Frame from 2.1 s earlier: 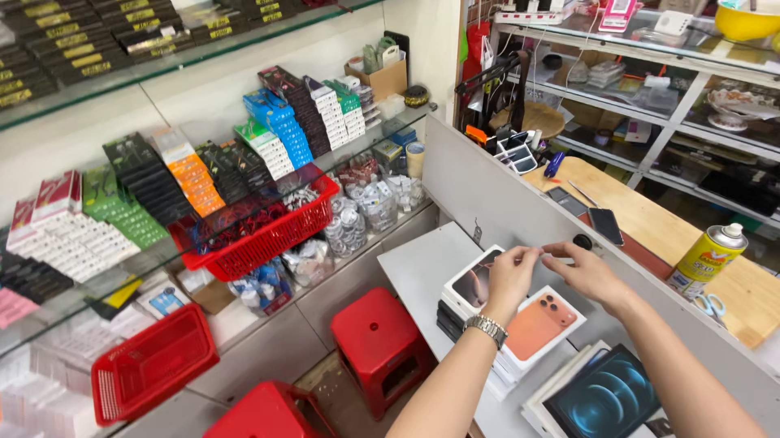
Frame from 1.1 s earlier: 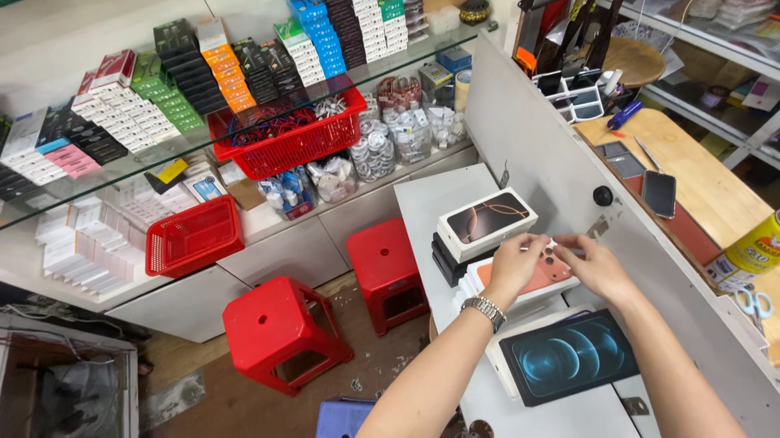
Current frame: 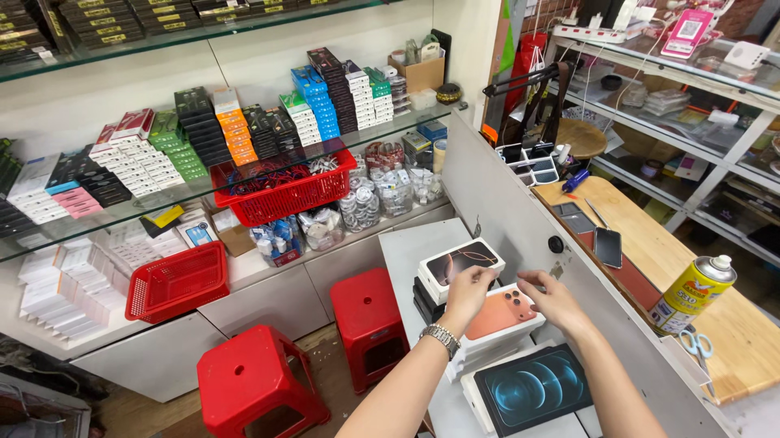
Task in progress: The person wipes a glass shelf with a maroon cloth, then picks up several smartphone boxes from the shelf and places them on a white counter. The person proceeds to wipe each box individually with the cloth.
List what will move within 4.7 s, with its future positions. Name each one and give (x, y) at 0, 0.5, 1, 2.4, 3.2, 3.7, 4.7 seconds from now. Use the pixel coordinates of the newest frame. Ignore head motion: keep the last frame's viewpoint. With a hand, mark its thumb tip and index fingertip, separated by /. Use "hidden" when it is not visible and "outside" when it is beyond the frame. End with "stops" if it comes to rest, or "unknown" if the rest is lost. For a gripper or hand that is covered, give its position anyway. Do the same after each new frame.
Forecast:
maroon cloth: hidden outside outside (421, 192) outside outside outside
left hand: (494, 272)/(494, 275) (410, 139)/(408, 140) (346, 32)/(343, 22) (437, 159)/(442, 180) outside outside outside
right hand: (521, 284)/(520, 275) (442, 161)/(448, 151) (362, 39)/(371, 19) (456, 185)/(449, 197) outside outside outside

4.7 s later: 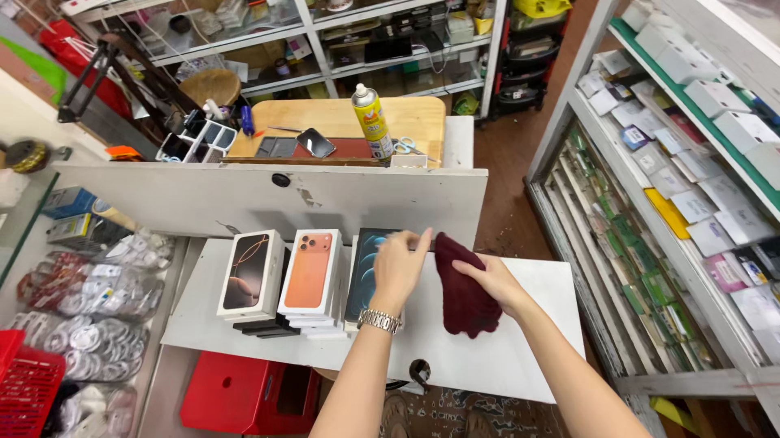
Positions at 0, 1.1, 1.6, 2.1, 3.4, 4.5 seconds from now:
maroon cloth: (464, 290) (482, 288) (468, 244) (473, 250) (484, 301) (471, 249)
black iPhone box with teal phone picture: (373, 274) (424, 248) (425, 257) (437, 250) (418, 243) (426, 253)
left hand: (429, 238)/(415, 241) (413, 253)/(408, 226) (435, 264)/(426, 238) (431, 269)/(426, 241) (420, 270)/(427, 240) (426, 272)/(412, 252)
right hand: (456, 259)/(452, 263) (489, 266)/(482, 253) (451, 277)/(450, 250) (486, 240)/(487, 227) (474, 251)/(476, 247) (487, 266)/(472, 232)

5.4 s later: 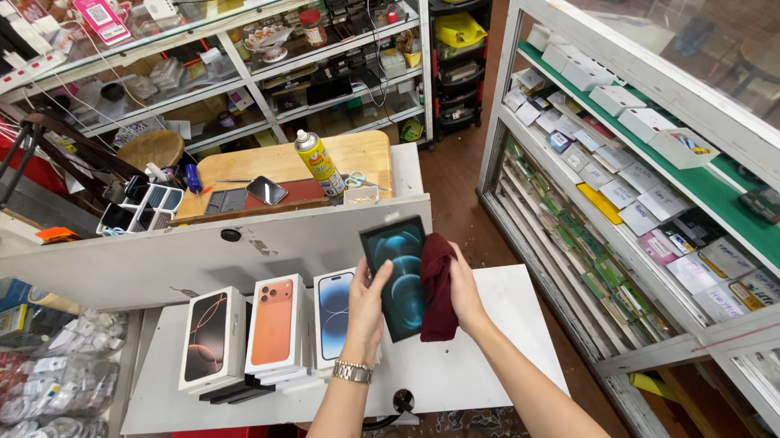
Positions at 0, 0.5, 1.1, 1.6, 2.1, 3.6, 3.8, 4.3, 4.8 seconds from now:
maroon cloth: (438, 288) (455, 289) (463, 252) (448, 262) (458, 298) (436, 321) (444, 313) (427, 302) (496, 288)
black iPhone box with teal phone picture: (397, 276) (383, 263) (395, 273) (371, 264) (395, 268) (391, 275) (396, 274) (403, 268) (429, 310)
left hand: (388, 265)/(386, 250) (356, 258)/(372, 250) (367, 268)/(382, 262) (354, 257)/(347, 255) (369, 255)/(373, 247) (373, 246)/(365, 239) (395, 253)/(365, 244) (377, 257)/(408, 257) (415, 295)/(408, 297)
right hand: (453, 260)/(438, 244) (484, 283)/(477, 259) (455, 227)/(476, 209) (435, 241)/(450, 215) (478, 259)/(453, 259) (425, 283)/(423, 269) (424, 297)/(433, 273) (407, 323)/(406, 286) (522, 250)/(495, 253)

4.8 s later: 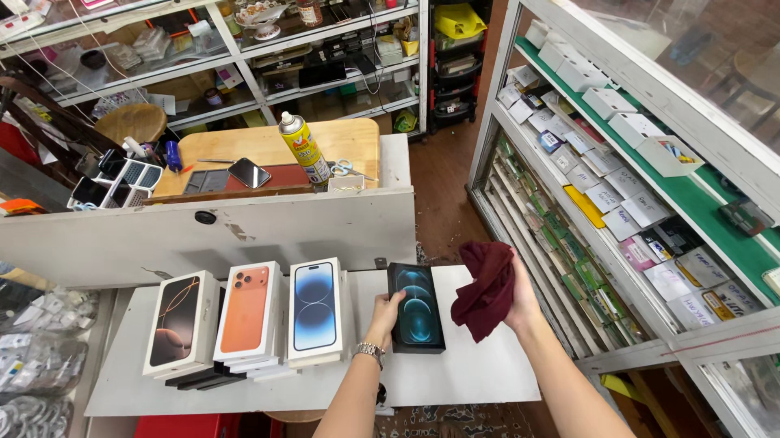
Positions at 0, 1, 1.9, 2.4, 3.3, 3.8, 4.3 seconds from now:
maroon cloth: (485, 288) (449, 281) (421, 332) (390, 358) (418, 267) (415, 278) (425, 292)
black iPhone box with teal phone picture: (416, 308) (418, 340) stops
white iPhone box with blue phone picture: (314, 307) (314, 307) (314, 307) (328, 306) (357, 266) (358, 271) (361, 287)
left hand: (403, 291)/(396, 293) (435, 261)/(428, 258) (333, 284)/(301, 273) (317, 289)/(314, 296) (348, 259)/(360, 254) (348, 264)/(360, 256) (373, 269)/(378, 262)
right hand: (513, 252)/(485, 253) (469, 239)/(439, 246) (426, 278)/(407, 282) (375, 308)/(367, 315) (418, 256)/(414, 249) (417, 258)/(410, 251) (425, 273)/(405, 268)

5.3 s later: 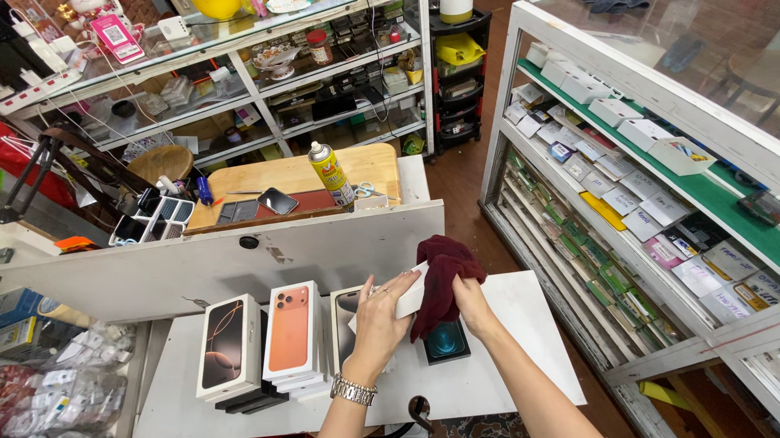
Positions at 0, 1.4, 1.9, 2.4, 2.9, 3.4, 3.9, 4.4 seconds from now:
maroon cloth: (444, 276) (509, 289) (508, 302) (508, 310) (491, 316) (492, 285) (487, 258) (450, 261)
white iPhone box with blue phone picture: (405, 296) (459, 279) (464, 291) (459, 285) (441, 286) (449, 298) (454, 308) (437, 281)
left hand: (411, 310)/(417, 272) (455, 301)/(460, 265) (462, 314)/(476, 274) (460, 277)/(443, 256) (438, 260)/(457, 266) (442, 271)/(465, 284) (473, 292)/(449, 270) (423, 248)/(422, 247)
right hand: (449, 268)/(438, 262) (525, 274)/(530, 251) (511, 255)/(506, 244) (512, 257)/(493, 238) (461, 312)/(458, 267) (492, 255)/(496, 225) (490, 229)/(489, 211) (443, 281)/(438, 254)

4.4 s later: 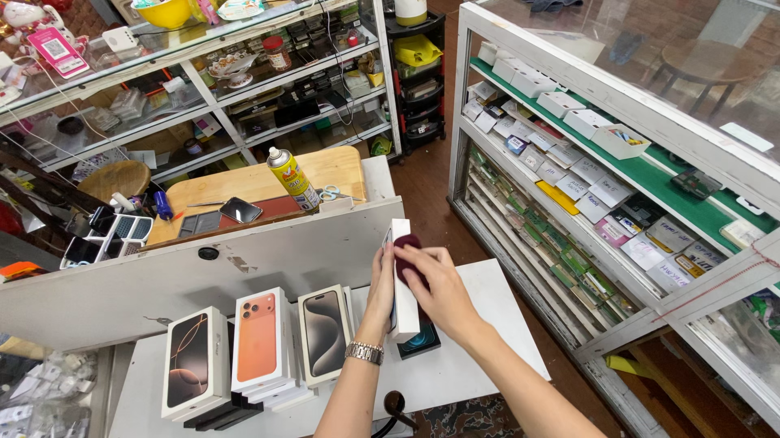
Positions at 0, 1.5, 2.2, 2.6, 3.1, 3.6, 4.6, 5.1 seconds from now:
maroon cloth: (411, 258) (422, 328) (427, 321) (407, 264) (449, 319) (418, 312) (429, 311) (444, 261)
white iPhone box with blue phone picture: (403, 280) (393, 269) (367, 244) (381, 260) (377, 256) (368, 264) (383, 248) (409, 264)
left hand: (387, 248)/(389, 248) (377, 236)/(370, 242) (324, 246)/(351, 220) (340, 265)/(371, 243) (330, 267)/(362, 238) (334, 269)/(362, 242) (416, 252)/(347, 236) (432, 279)/(379, 237)
right hand: (405, 278)/(399, 251) (401, 322)/(416, 274) (424, 299)/(426, 277) (399, 283)/(394, 262) (451, 265)/(450, 245) (418, 276)/(416, 253) (417, 306)/(415, 275) (447, 256)/(442, 229)

